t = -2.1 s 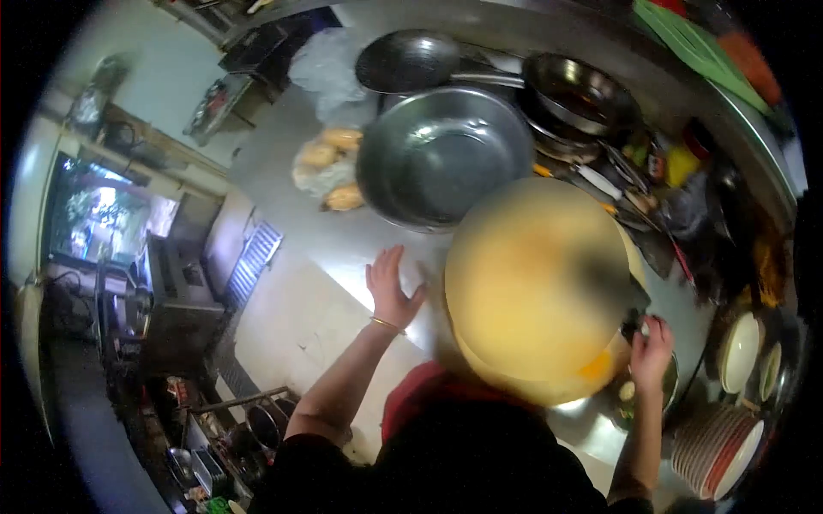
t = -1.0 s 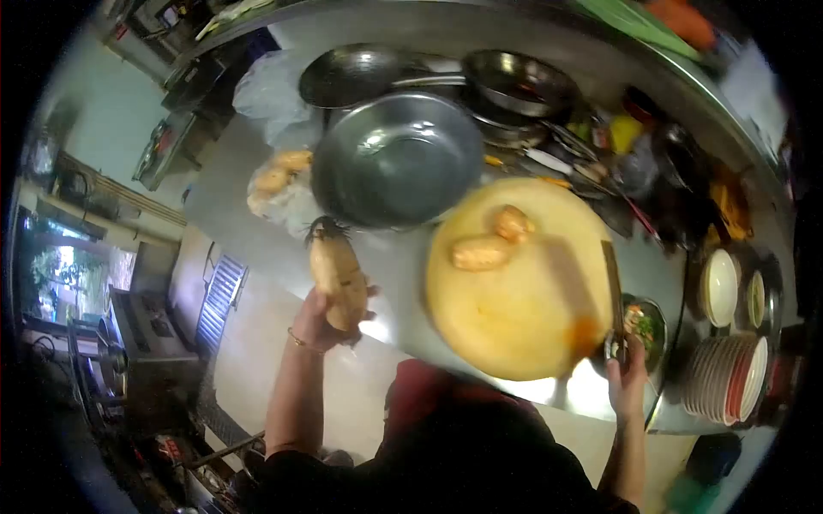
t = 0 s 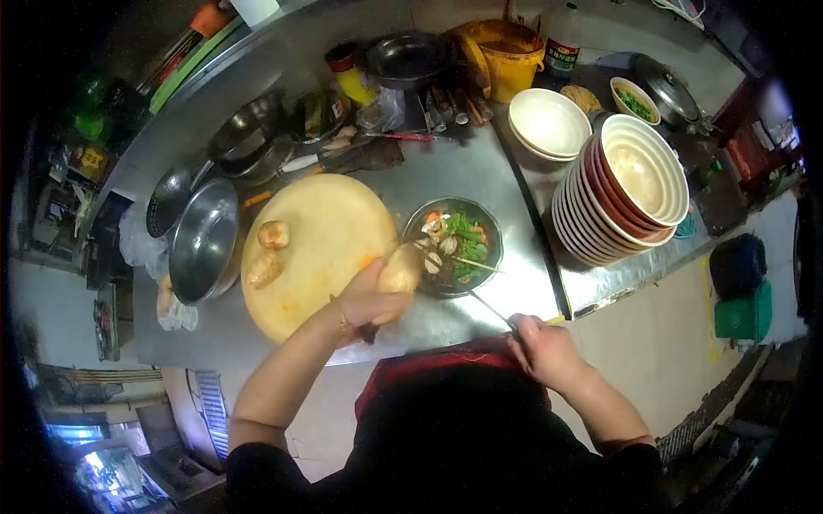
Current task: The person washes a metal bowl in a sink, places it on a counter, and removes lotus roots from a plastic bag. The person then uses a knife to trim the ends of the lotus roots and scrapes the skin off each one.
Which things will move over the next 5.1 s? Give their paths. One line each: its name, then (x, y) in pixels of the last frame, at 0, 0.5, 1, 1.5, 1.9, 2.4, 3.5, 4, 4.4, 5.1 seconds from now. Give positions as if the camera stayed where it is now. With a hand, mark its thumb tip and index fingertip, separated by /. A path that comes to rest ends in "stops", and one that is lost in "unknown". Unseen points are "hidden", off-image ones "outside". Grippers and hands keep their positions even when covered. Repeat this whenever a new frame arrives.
cleaver: (473, 293) (463, 263) (477, 223) (484, 212) (506, 272) (460, 274) (462, 223) (481, 206) (415, 228) (387, 262)
lotus root: (396, 278) (410, 256) (425, 249) (415, 245) (429, 262) (418, 271) (438, 260) (306, 237) (303, 246) (303, 246)
left hand: (408, 295)/(403, 270) (417, 276)/(404, 246) (424, 275)/(420, 230) (375, 244)/(414, 236) (433, 275)/(437, 249) (421, 287)/(429, 259) (444, 290)/(451, 247) (324, 250)/(296, 227) (280, 265)/(257, 247) (173, 290)/(173, 284)
right hand: (511, 342)/(515, 323) (502, 324)/(510, 305) (497, 281)/(508, 265) (515, 286)/(521, 271) (532, 318)/(536, 294) (525, 327)/(527, 306) (493, 274)/(499, 253) (505, 268)/(505, 254) (450, 291)/(447, 266) (393, 310)/(408, 292)

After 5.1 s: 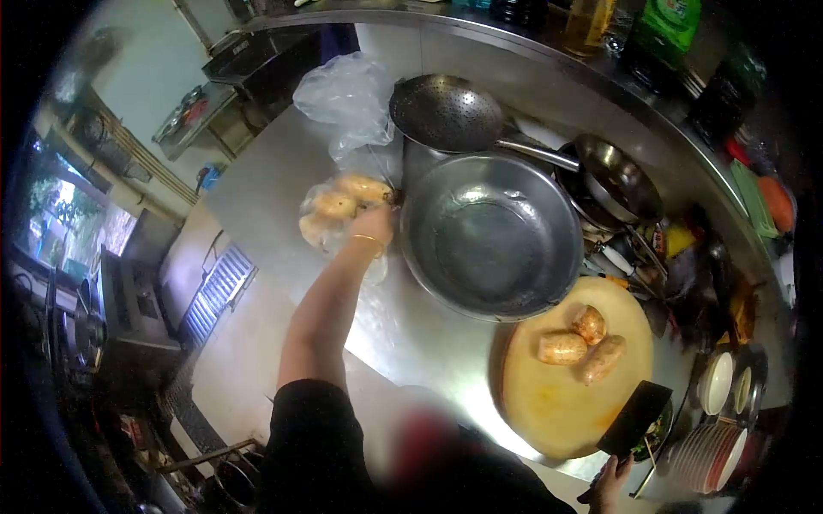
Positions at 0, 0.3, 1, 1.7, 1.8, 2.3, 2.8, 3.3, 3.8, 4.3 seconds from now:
cleaver: (634, 421) (634, 423) (636, 419) (665, 461) (666, 460) (681, 459) (689, 454) (676, 466) (676, 462) (679, 442)
thick lotus root: (336, 206) (336, 199) (307, 169) (666, 438) (673, 447) (682, 462) (685, 465) (679, 453) (680, 452) (675, 443)
left hand: (383, 221)/(384, 210) (333, 207)/(330, 190) (302, 172)/(296, 161) (640, 443)/(658, 412) (651, 452)/(668, 424) (671, 468)/(665, 449) (675, 470)/(670, 450) (658, 467)/(668, 434) (659, 466)/(668, 436) (655, 451)/(668, 422)
right hand: (616, 457)/(627, 449) (615, 457)/(620, 451) (617, 455)/(628, 446) (641, 502)/(652, 490) (645, 506)/(653, 495) (655, 502)/(664, 491) (663, 497)/(672, 485) (655, 506)/(666, 495) (653, 504)/(664, 493) (655, 482)/(663, 474)

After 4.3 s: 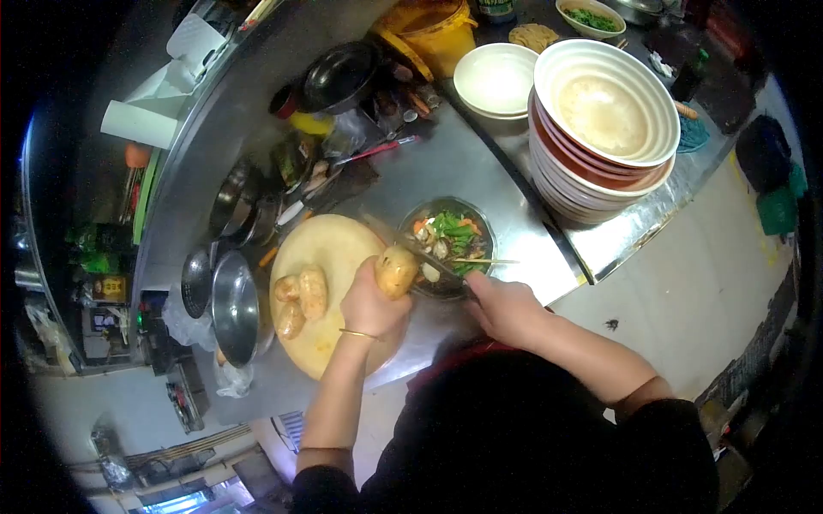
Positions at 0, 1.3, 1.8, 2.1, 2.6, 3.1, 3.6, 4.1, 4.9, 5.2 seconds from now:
cleaver: (418, 253) (451, 222) (468, 226) (465, 232) (461, 236) (438, 280) (424, 267) (418, 247) (435, 239) (426, 250)
thick lotus root: (395, 271) (379, 285) (381, 286) (363, 258) (393, 292) (389, 291) (395, 278) (393, 263) (323, 310) (336, 288)
left hand: (404, 295)/(379, 260) (337, 306)/(378, 276) (374, 305)/(389, 261) (371, 280)/(335, 241) (405, 313)/(394, 269) (399, 308)/(396, 275) (417, 300)/(391, 266) (403, 288)/(379, 253) (339, 312)/(307, 305) (343, 293)/(319, 283)
right hand: (473, 308)/(475, 287) (503, 293)/(504, 266) (521, 302)/(526, 271) (523, 309)/(525, 277) (522, 306)/(519, 275) (512, 328)/(507, 302) (493, 314)/(492, 293) (467, 295)/(469, 275) (484, 292)/(484, 270) (487, 305)/(483, 280)

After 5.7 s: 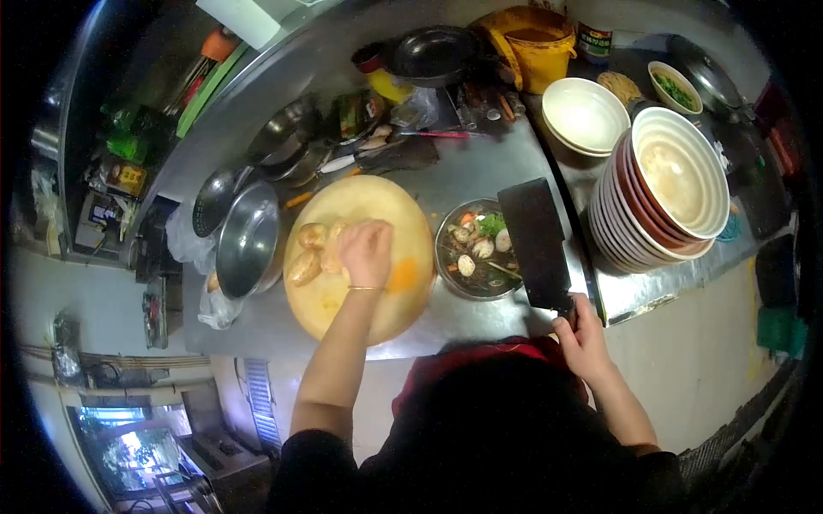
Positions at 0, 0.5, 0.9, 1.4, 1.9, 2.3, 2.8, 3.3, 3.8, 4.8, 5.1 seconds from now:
cleaver: (536, 245) (563, 260) (548, 263) (389, 261) (301, 267) (287, 273) (264, 287) (283, 294) (283, 292) (431, 296) (489, 279)
slender brownish lotus root: hidden hidden hidden (211, 285) (211, 285) (211, 285) (211, 285) (258, 317) (257, 321) (394, 273) (417, 274)
pale lotus root: hidden hidden hidden hidden hidden (229, 327) (262, 321) (261, 316) (261, 316) (261, 316) hidden
clear plastic bag: (219, 305) (219, 305) (219, 305) (219, 305) (217, 303) (228, 313) (264, 329) (257, 318) stops
left hand: (391, 232)/(390, 233) (478, 248)/(476, 231) (444, 276)/(440, 246) (233, 309)/(219, 303) (205, 300)/(205, 294) (243, 330)/(237, 322) (261, 338)/(258, 329) (231, 316)/(228, 312) (236, 325)/(235, 317) (370, 303)/(367, 262) (420, 295)/(424, 263)
right hand: (557, 321)/(565, 295) (570, 336)/(581, 314) (552, 336)/(562, 307) (404, 330)/(413, 304) (303, 335)/(323, 310) (293, 332)/(305, 310) (271, 343)/(281, 324) (287, 348)/(297, 333) (288, 347)/(296, 333) (455, 371)/(464, 347) (517, 354)/(527, 328)

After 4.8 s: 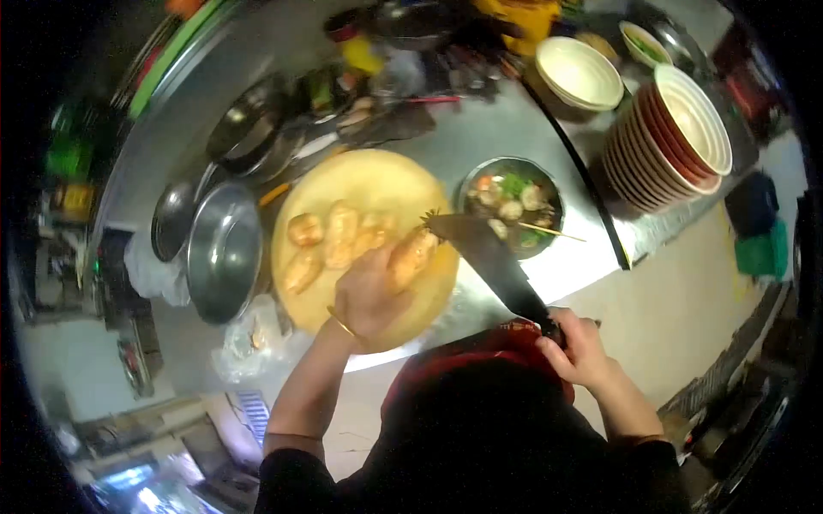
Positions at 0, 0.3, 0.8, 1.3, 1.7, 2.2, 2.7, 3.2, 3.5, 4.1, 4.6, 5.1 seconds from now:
cleaver: (491, 266) (543, 236) (537, 225) (525, 205) (528, 206) (544, 170) (568, 174) (548, 217) (535, 209) (524, 210) (516, 211) (513, 193)
slender brownish lotus root: (411, 254) (444, 247) (469, 240) (464, 232) (463, 224) (428, 197) (475, 210) (483, 220) (484, 222) (475, 229) (475, 233) (474, 219)
left hand: (412, 292)/(398, 243) (477, 268)/(465, 232) (492, 258)/(472, 216) (487, 246)/(467, 207) (493, 249)/(481, 206) (488, 216)/(447, 147) (502, 205)/(500, 184) (507, 236)/(497, 206) (520, 242)/(487, 203) (494, 246)/(469, 210) (496, 253)/(476, 215) (485, 243)/(458, 203)
right hand: (539, 342)/(543, 313) (588, 308)/(591, 279) (591, 288)/(592, 263) (569, 261)/(571, 239) (557, 251)/(561, 231) (576, 234)/(578, 210) (607, 254)/(610, 227) (602, 273)/(601, 244) (589, 265)/(588, 240) (574, 263)/(576, 238) (568, 259)/(568, 238) (560, 248)/(563, 228)

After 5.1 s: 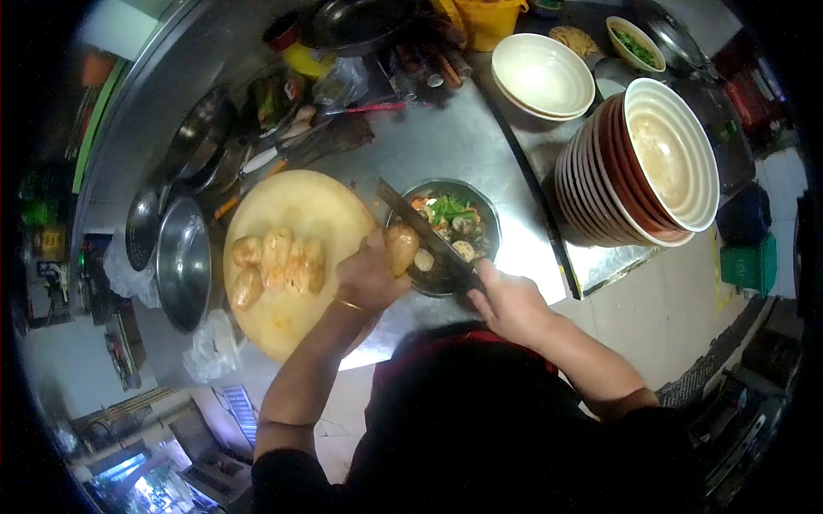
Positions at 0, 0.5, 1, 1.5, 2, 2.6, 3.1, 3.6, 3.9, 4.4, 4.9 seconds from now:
cleaver: (427, 235) (448, 208) (463, 226) (442, 259) (336, 306) (267, 341) (226, 358) (244, 354) (224, 358) (241, 360) (237, 353)
slender brownish lotus root: (400, 248) (407, 257) (281, 312) (271, 319) stops
pale lotus root: hidden hidden hidden (198, 368) (224, 348) (226, 346) (223, 364) (199, 376) (220, 371) (227, 367) (178, 387)
clear plastic bag: (212, 347) (212, 347) (212, 347) (212, 347) (230, 343) (230, 341) (221, 360) (210, 375) (220, 370) (217, 373) (207, 378)
left hand: (404, 279)/(380, 235) (417, 285)/(406, 228) (300, 325)/(272, 303) (219, 333)/(204, 322) (229, 348)/(221, 335) (234, 352)/(218, 334) (235, 370)/(218, 355) (207, 387)/(198, 375) (226, 379)/(215, 366) (238, 377)/(222, 358) (176, 391)/(183, 374)
right hand: (475, 297)/(480, 275) (486, 274)/(494, 247) (505, 299)/(504, 270) (478, 333)/(480, 298) (368, 379)/(376, 350) (301, 408)/(299, 384) (253, 385)/(249, 369) (268, 374)/(264, 357) (258, 390)/(250, 372) (263, 384)/(261, 366) (267, 383)/(263, 366)

